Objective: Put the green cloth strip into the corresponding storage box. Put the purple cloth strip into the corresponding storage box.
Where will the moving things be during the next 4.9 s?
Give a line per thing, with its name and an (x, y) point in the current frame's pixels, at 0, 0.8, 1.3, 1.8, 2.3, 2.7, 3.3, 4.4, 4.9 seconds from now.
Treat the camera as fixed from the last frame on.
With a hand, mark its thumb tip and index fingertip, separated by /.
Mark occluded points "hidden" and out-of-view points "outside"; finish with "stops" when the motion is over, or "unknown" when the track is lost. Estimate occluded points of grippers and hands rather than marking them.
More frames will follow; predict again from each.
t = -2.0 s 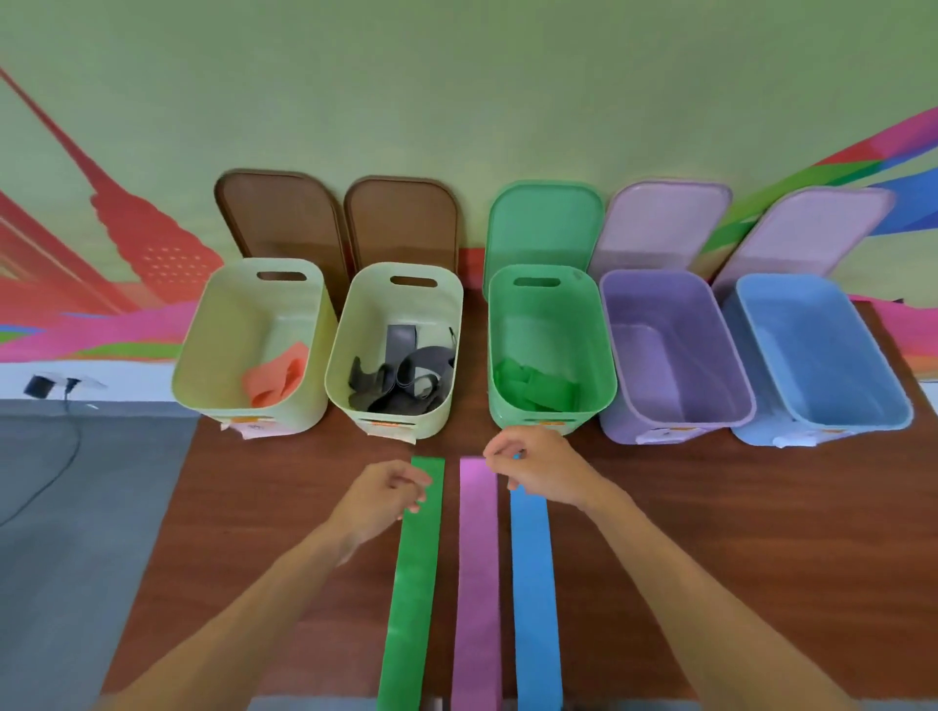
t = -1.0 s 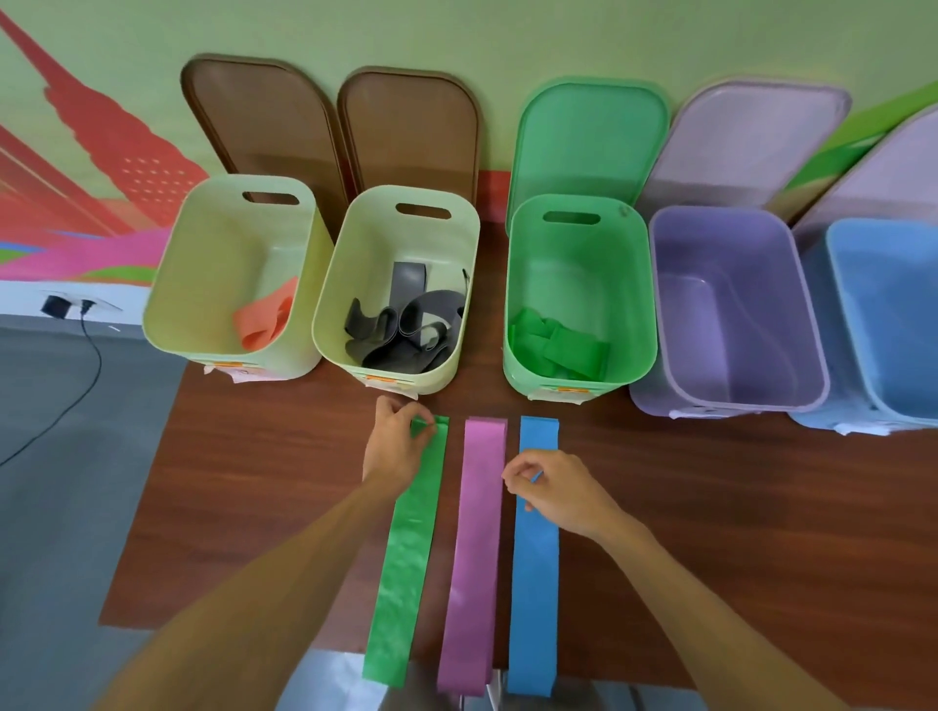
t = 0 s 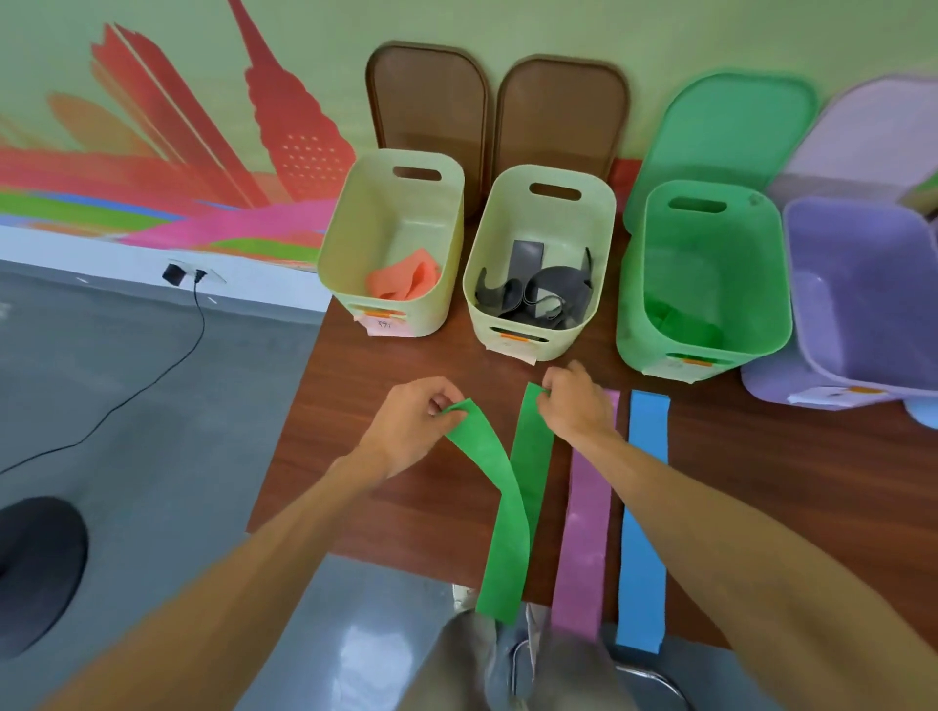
green cloth strip: (509, 498) (661, 332) (870, 170) (734, 294) hidden hidden hidden hidden hidden
green cloth strip: (532, 466) (755, 321) (922, 170) (766, 296) hidden hidden hidden hidden hidden
purple cloth strip: (586, 520) (586, 520) (586, 520) (586, 520) (586, 520) (586, 520) (595, 513) (576, 477) (575, 471)
purple cloth strip: hidden hidden hidden hidden hidden hidden hidden (596, 508) (603, 489)
left hand: (460, 412)/(462, 408) (687, 253)/(688, 238) (888, 72)/(871, 63) (736, 237)/(728, 220) (615, 393)/(634, 391) (589, 410)/(593, 386) (589, 399)/(590, 397) (575, 376)/(584, 388) (576, 371)/(583, 381)
right hand: (548, 391)/(546, 392) (831, 235)/(853, 248) outside (799, 257)/(776, 245) (679, 395)/(672, 406) (684, 458)/(669, 462) (671, 433)/(655, 434) (620, 403)/(624, 399) (636, 406)/(642, 401)

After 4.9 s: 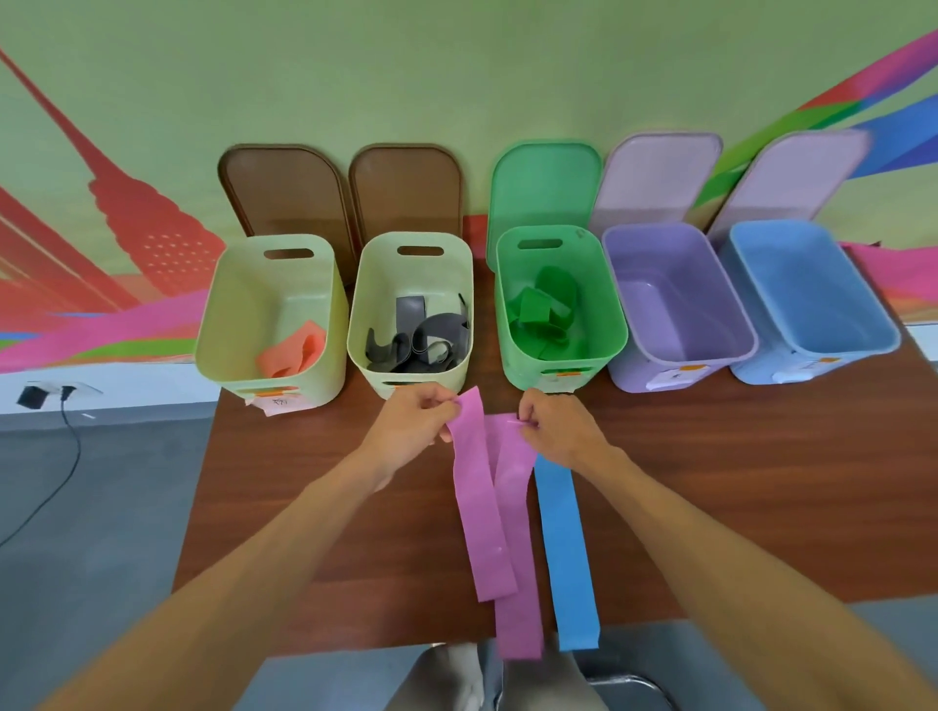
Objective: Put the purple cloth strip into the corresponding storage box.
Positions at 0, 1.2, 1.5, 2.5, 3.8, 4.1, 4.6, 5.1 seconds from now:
purple cloth strip: (478, 495) (759, 198) (722, 247) (649, 299) stops
purple cloth strip: (514, 506) (811, 222) (754, 243) (671, 348) stops
purple cloth strip: hidden (535, 455) (535, 455) (535, 455) (518, 533) (518, 534) (500, 526) (502, 477)
purple cloth strip: hidden hidden hidden hidden hidden (502, 425) (509, 502) (535, 534)
left hand: (457, 405)/(464, 413) (853, 79)/(860, 74) (799, 169)/(792, 166) (524, 369)/(530, 373) (498, 428)/(496, 424) (490, 443)/(487, 439) (439, 434)/(442, 429) (500, 395)/(500, 406)
right hand: (524, 423)/(528, 417) outside (836, 169)/(866, 176) (617, 356)/(625, 366) (564, 436)/(556, 433) (521, 419)/(512, 418) (500, 434)/(494, 423) (534, 418)/(558, 430)

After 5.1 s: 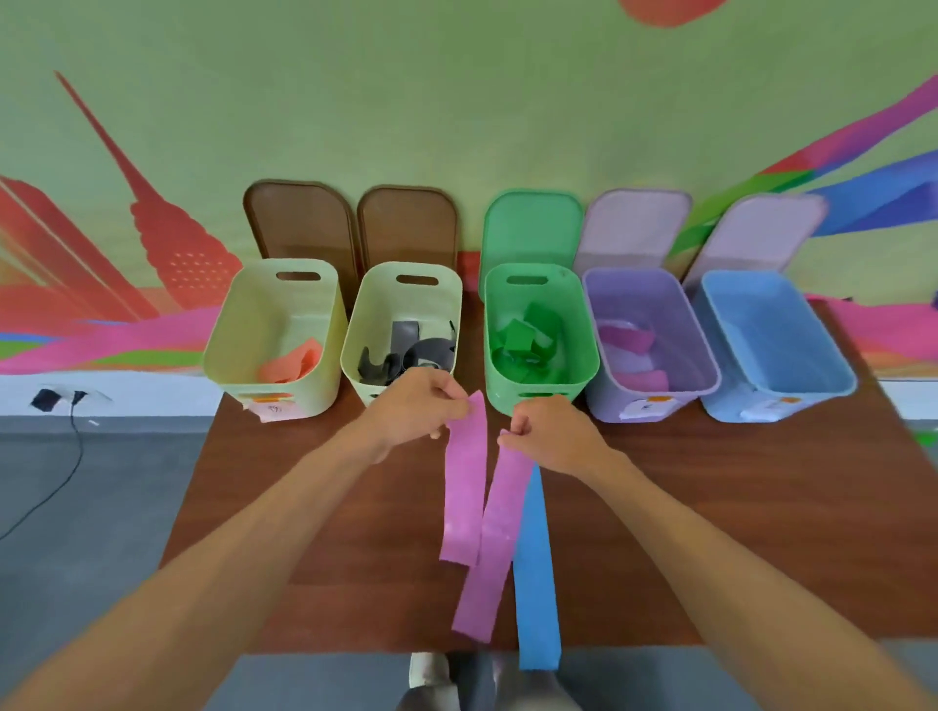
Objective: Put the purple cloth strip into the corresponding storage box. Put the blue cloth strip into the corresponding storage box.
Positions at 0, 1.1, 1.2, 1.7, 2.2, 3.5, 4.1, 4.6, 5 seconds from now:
purple cloth strip: (465, 479) (775, 255) (762, 261) (684, 363) hidden hidden hidden hidden hidden
purple cloth strip: (497, 542) (774, 283) (761, 281) (712, 359) hidden hidden hidden hidden hidden
blue cloth strip: (535, 557) (535, 557) (535, 557) (535, 557) (535, 557) (537, 536) (528, 525) (545, 527) (661, 487)
blue cloth strip: hidden hidden hidden hidden hidden (530, 437) (535, 507) (556, 500) (671, 494)
left hand: (468, 405)/(467, 415) (771, 187)/(772, 193) (757, 212)/(754, 215) (662, 332)/(665, 331) (570, 408)/(566, 415) (508, 439)/(507, 439) (494, 432)/(494, 425) (546, 433)/(549, 433) (686, 421)/(685, 413)
right hand: (503, 433)/(525, 445) (787, 201)/(802, 218) (763, 222)/(775, 240) (735, 331)/(725, 346) (623, 388)/(620, 396) (553, 444)/(543, 437) (527, 449)/(531, 441) (589, 446)/(584, 442) (719, 442)/(716, 445)

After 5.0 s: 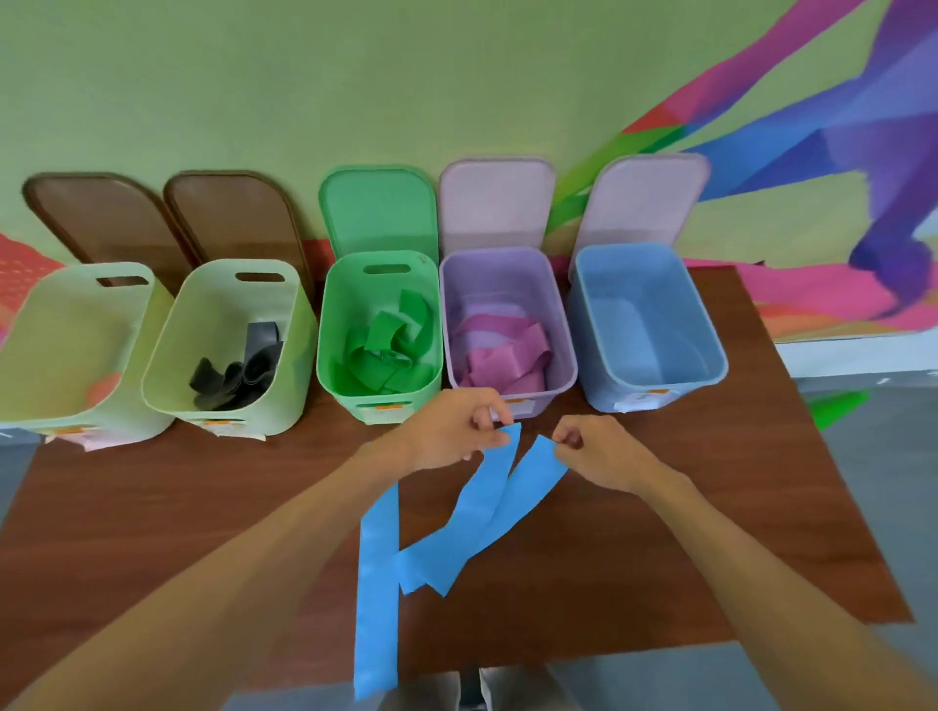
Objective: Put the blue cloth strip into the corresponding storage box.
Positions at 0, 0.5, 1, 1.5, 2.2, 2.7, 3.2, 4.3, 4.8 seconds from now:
blue cloth strip: (472, 513) (680, 369) (713, 255) (651, 353) hidden hidden hidden hidden hidden
blue cloth strip: (506, 510) (698, 385) (753, 280) (666, 362) hidden hidden hidden hidden hidden
blue cloth strip: (377, 586) (377, 586) (377, 586) (377, 586) (377, 586) (377, 586) (338, 554) (715, 312) (751, 260)
left hand: (506, 435)/(506, 426) (661, 305)/(652, 299) (724, 180)/(725, 177) (621, 314)/(623, 310) (381, 428)/(393, 431) (363, 461)/(367, 436) (382, 463)/(377, 463) (671, 259)/(670, 253) (722, 217)/(725, 213)
right hand: (562, 449)/(556, 453) (715, 332)/(719, 336) (799, 180)/(797, 188) (687, 318)/(675, 324) (442, 416)/(441, 421) (438, 472)/(437, 479) (440, 488)/(442, 490) (681, 323)/(685, 315) (736, 248)/(747, 242)

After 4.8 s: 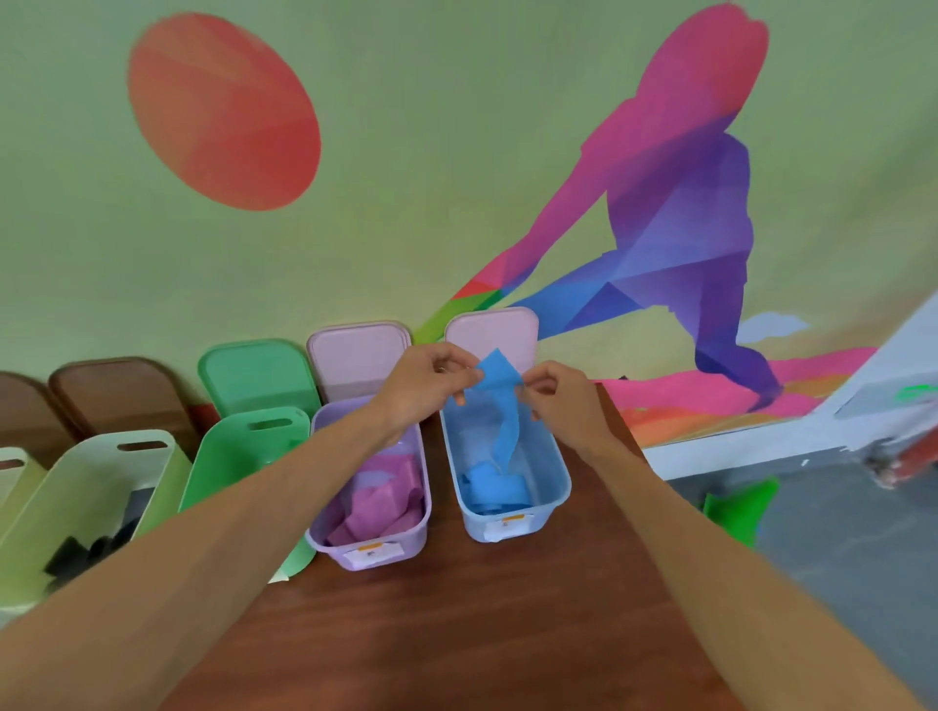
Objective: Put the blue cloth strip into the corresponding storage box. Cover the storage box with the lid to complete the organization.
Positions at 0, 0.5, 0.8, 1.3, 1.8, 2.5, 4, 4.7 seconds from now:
blue cloth strip: (506, 406) (494, 483) hidden hidden hidden hidden hidden hidden
brown lid: (26, 415) (26, 415) (26, 415) (26, 415) (26, 415) (10, 416) outside outside
left hand: (479, 374)/(478, 372) (448, 469)/(466, 466) (324, 496)/(346, 493) outside outside outside outside outside
right hand: (519, 390)/(525, 385) (504, 455)/(500, 444) (417, 474)/(410, 480) (84, 540)/(122, 535) outside outside outside outside

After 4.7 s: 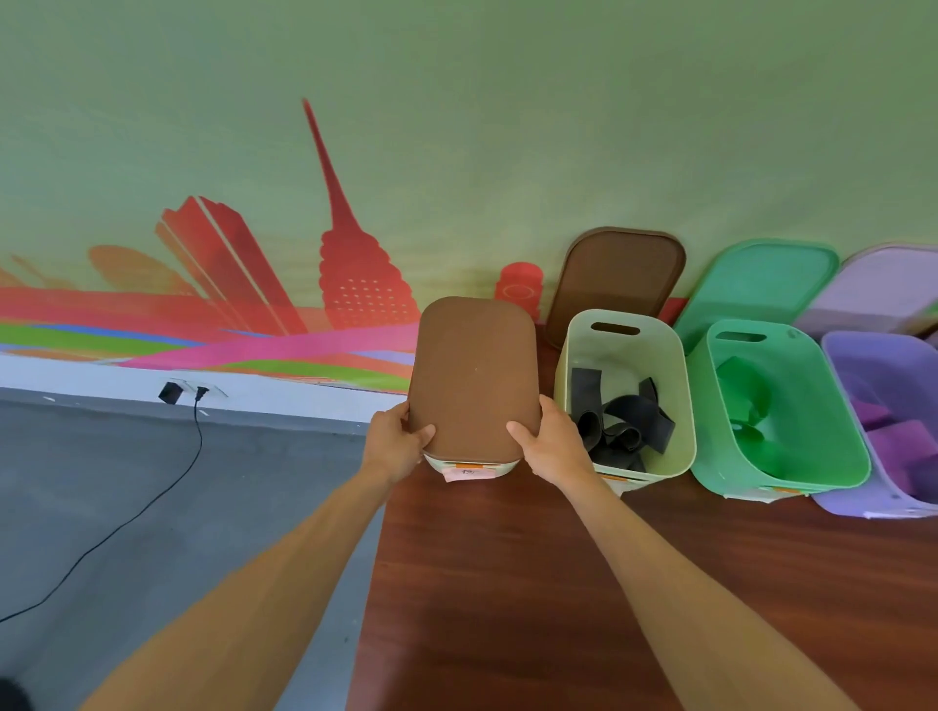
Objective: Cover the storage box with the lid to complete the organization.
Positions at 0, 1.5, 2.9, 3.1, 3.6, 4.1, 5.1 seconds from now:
brown lid: (616, 274) (623, 275) (632, 394) (630, 396) (624, 400) (640, 409) (640, 409)
left hand: (426, 430)/(423, 414) (607, 242)/(589, 227) (597, 429)/(567, 422) (592, 437)/(562, 429) (582, 454)/(562, 437) (640, 406)/(616, 382) (779, 254)/(737, 232)
right hand: (507, 419)/(532, 397) (684, 246)/(684, 247) (672, 432)/(682, 434) (671, 438)/(683, 434) (667, 446)/(687, 423) (765, 425)/(773, 411) (873, 263)/(871, 259)

